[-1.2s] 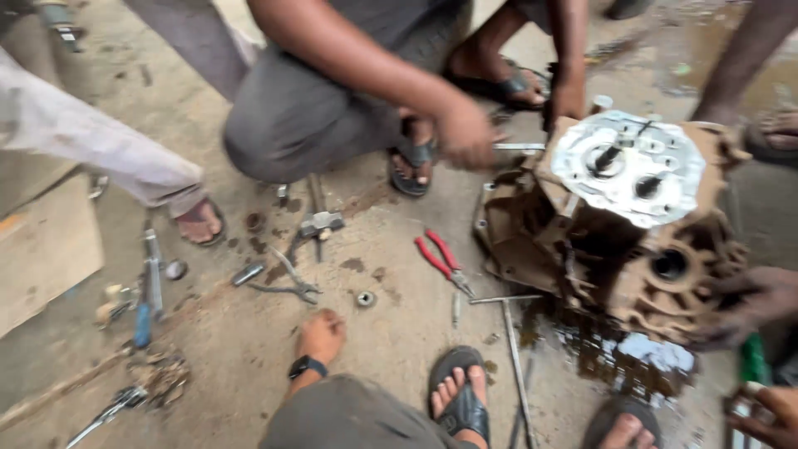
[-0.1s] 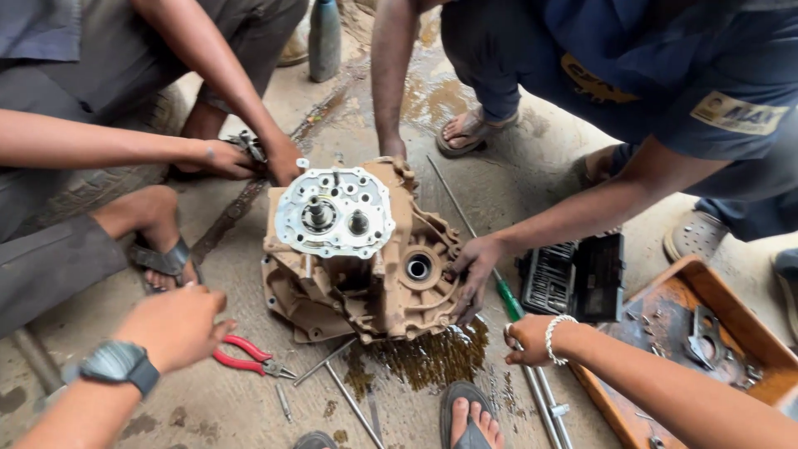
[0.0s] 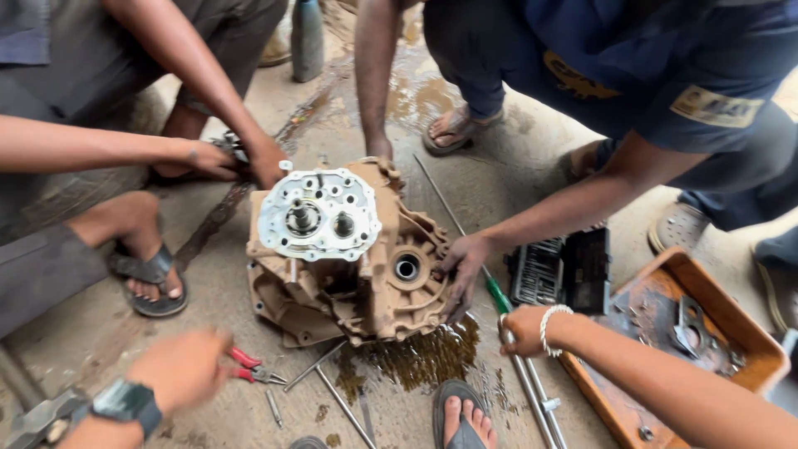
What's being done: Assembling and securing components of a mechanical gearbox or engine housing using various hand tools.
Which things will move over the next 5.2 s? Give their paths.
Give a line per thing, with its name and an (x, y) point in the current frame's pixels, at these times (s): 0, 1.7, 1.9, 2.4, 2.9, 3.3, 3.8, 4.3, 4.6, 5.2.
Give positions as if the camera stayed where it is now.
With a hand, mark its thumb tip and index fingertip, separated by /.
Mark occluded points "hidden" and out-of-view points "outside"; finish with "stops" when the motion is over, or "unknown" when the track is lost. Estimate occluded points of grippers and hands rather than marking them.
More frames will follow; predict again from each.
left hand: (230, 368)/(222, 351) (209, 406)/(196, 393) (207, 406)/(195, 391) (213, 408)/(202, 392) (217, 407)/(203, 399) (221, 401)/(208, 389) (227, 408)/(215, 397) (230, 410)/(218, 396) (230, 411)/(220, 397) (242, 390)/(227, 375)
right hand: (502, 355)/(509, 339) outside outside (652, 408)/(653, 363) (464, 329)/(454, 305) (433, 312)/(441, 303) (430, 309)/(431, 303) (427, 309)/(430, 301) (423, 305)/(435, 304) (422, 310)/(433, 307)

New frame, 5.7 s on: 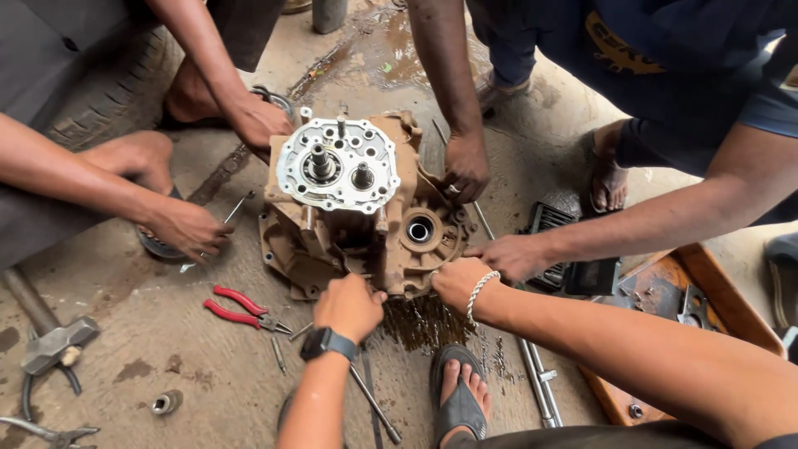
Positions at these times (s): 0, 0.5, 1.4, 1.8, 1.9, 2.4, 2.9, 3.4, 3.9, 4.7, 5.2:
left hand: (384, 300)/(367, 300) (372, 303)/(364, 298) (372, 304)/(363, 299) (370, 305)/(366, 306) (370, 304)/(365, 302) (369, 308)/(365, 305) (371, 307)/(367, 310) (373, 304)/(365, 304) (378, 302)/(362, 302) (367, 300)/(361, 298) (365, 306)/(362, 301)

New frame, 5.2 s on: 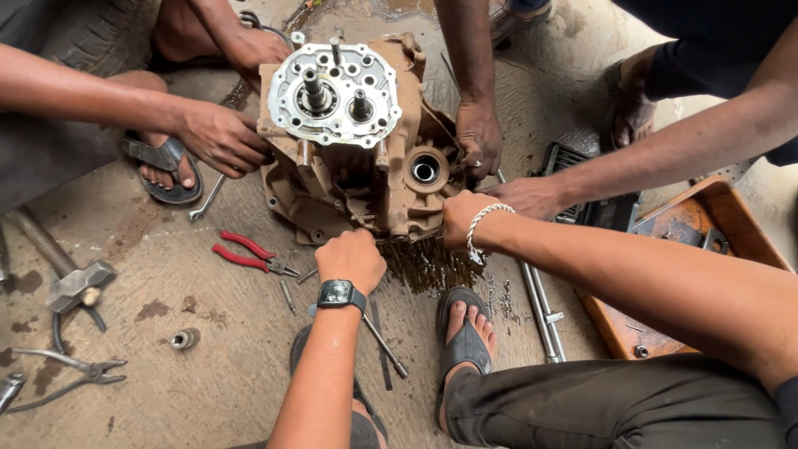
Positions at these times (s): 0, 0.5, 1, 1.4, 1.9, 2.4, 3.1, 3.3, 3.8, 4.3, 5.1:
left hand: (365, 252)/(362, 248) (369, 242)/(363, 246) (373, 240)/(361, 244) (374, 239)/(363, 245) (372, 244)/(363, 246) (376, 240)/(363, 246) (375, 236)/(364, 247) (372, 234)/(361, 241) (373, 234)/(362, 244) (369, 228)/(363, 247) (369, 229)/(379, 259)
right hand: (451, 233)/(459, 230) (452, 231)/(460, 226) (451, 231)/(456, 229) (451, 234)/(457, 229) (453, 236)/(460, 231) (456, 238)/(462, 229) (453, 235)/(463, 234) (459, 234)/(466, 230) (457, 229)/(468, 227) (457, 235)/(464, 225) (450, 229)/(454, 212)

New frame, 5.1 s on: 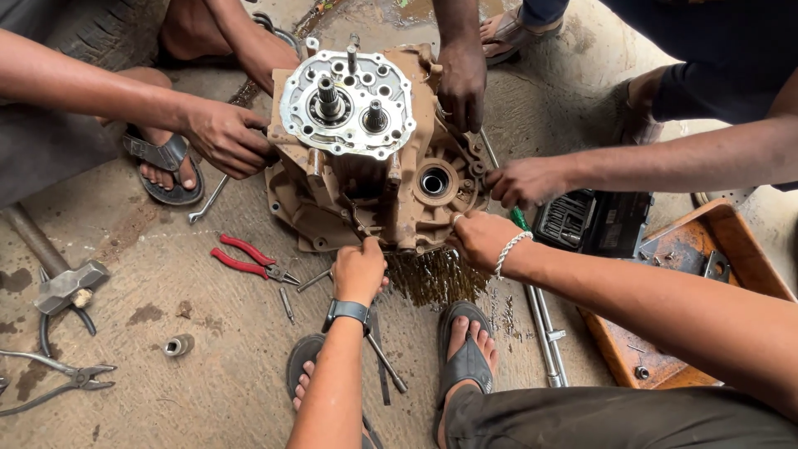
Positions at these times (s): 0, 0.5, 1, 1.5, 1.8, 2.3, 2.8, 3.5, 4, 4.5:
small steel housing bolt: (454, 227) (452, 226) (451, 226) hidden hidden hidden (450, 225) (466, 230) (479, 234) hidden
left hand: (370, 239)/(379, 269) (375, 238)/(373, 263) (373, 241)/(367, 255) (373, 241)/(370, 257) (376, 241)/(369, 254) (377, 246)/(369, 257) (377, 244)/(370, 259) (365, 239)/(371, 262) (383, 245)/(369, 247) (379, 240)/(368, 248)
right hand: (451, 242)/(456, 225) (459, 240)/(450, 225) (456, 240)/(457, 228) (458, 241)/(451, 228) (457, 241)/(459, 220) (456, 241)/(456, 226) (456, 241)/(455, 232) (451, 238)/(455, 218) (493, 254)/(498, 247) (595, 300)/(610, 292)

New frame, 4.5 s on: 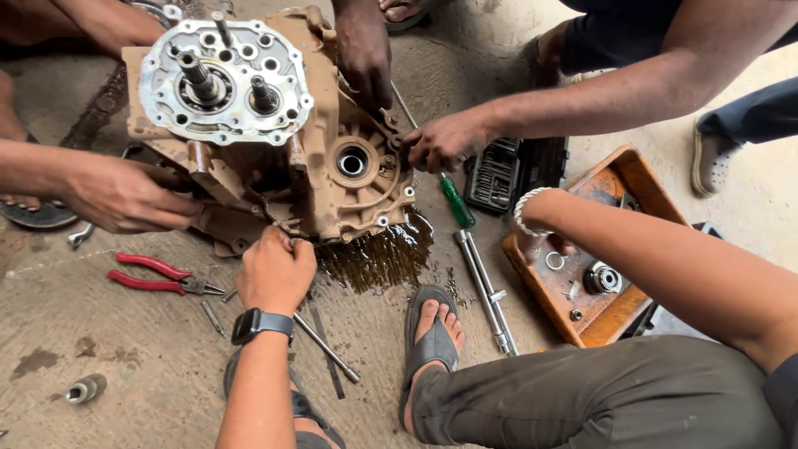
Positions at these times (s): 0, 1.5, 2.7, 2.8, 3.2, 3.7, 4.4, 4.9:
left hand: (297, 237)/(289, 248) (288, 229)/(294, 248) (255, 222)/(247, 215) (255, 225)/(249, 210) (254, 221)/(255, 206) (249, 218)/(248, 211) (252, 218)/(250, 207) (254, 220)/(245, 215)
right hand: (525, 262)/(540, 251) (438, 271)/(450, 250) (538, 252)/(531, 246) (569, 268)/(561, 264) (559, 277)/(556, 259) (397, 269)/(389, 249) (424, 306)/(423, 282) (417, 301)/(416, 281)

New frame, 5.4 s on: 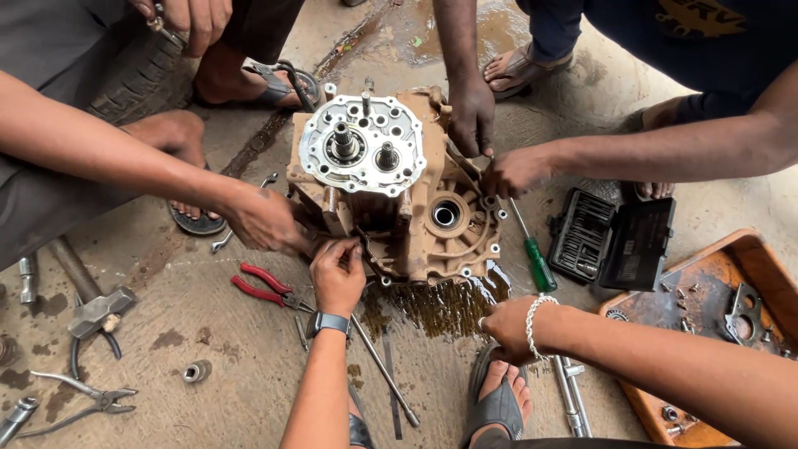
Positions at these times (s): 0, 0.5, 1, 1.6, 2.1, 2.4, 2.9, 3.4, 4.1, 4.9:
left hand: (355, 249)/(355, 241) (359, 250)/(354, 242) (357, 253)/(349, 258) (353, 252)/(355, 244) (356, 252)/(359, 244) (356, 255)/(358, 247) (354, 257)/(356, 251) (361, 257)/(361, 246) (362, 255)/(358, 257) (361, 236)/(373, 257)

